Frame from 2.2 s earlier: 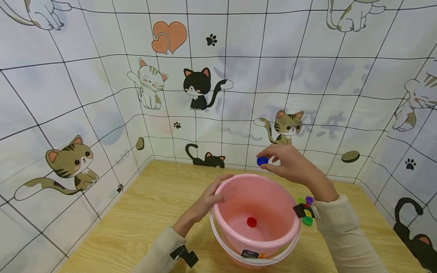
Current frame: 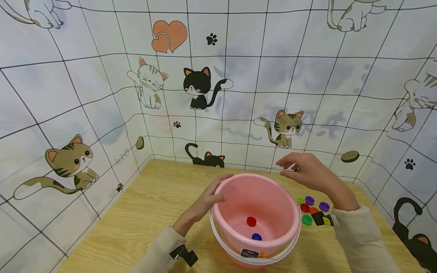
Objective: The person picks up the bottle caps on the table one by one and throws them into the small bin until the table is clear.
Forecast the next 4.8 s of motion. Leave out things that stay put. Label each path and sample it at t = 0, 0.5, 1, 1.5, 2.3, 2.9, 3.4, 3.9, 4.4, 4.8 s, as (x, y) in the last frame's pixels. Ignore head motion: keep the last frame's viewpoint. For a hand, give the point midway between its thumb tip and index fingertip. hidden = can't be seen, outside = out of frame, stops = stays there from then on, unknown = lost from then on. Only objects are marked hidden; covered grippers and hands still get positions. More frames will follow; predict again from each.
right hand: (282, 171) (298, 187) (304, 205) (306, 213) (307, 217) stops

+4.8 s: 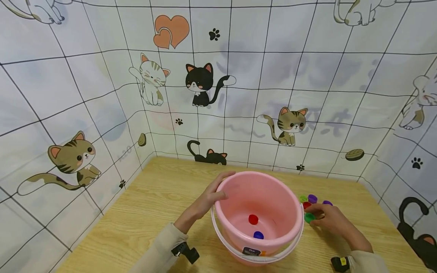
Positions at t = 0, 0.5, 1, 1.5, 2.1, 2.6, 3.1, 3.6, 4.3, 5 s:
green bottle cap: (309, 218) (309, 217) (309, 217) (309, 217) (309, 213) (310, 211) (310, 208) (311, 205) (312, 203) (313, 201)
right hand: (310, 218) (310, 218) (310, 218) (310, 217) (310, 214) (310, 212) (310, 210) (311, 206) (312, 204) (313, 202)

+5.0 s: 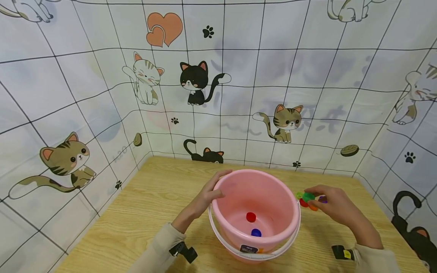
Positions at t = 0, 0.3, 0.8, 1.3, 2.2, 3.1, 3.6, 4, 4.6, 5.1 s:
green bottle cap: (309, 197) (308, 197) (308, 195) (307, 194) (307, 186) (304, 178) (298, 173) (290, 169) (273, 166) (266, 164)
right hand: (309, 198) (310, 198) (310, 197) (309, 196) (308, 186) (305, 178) (299, 175) (290, 171) (275, 167) (268, 167)

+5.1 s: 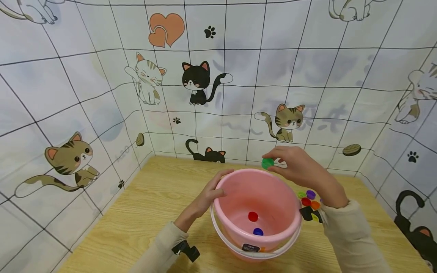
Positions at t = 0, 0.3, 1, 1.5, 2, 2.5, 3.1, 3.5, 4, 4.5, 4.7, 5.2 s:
green bottle cap: (268, 163) (264, 163) (263, 163) (262, 163) (262, 163) (262, 163) (249, 212) stops

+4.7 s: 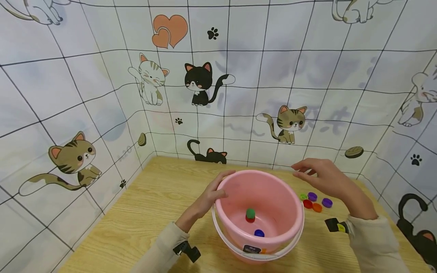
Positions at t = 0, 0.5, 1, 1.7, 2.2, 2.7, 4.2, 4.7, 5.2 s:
right hand: (296, 173) (308, 188) (312, 198) (315, 201) (316, 205) (316, 206) (317, 209) stops

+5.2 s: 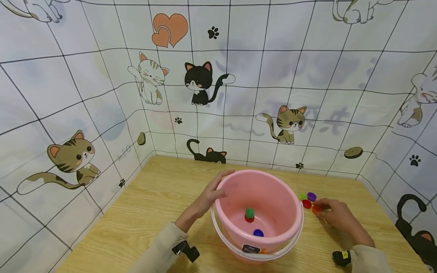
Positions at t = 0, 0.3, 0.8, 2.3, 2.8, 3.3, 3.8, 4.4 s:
orange bottle cap: (317, 209) (317, 209) (317, 207) (317, 204) (317, 202) (317, 200) stops

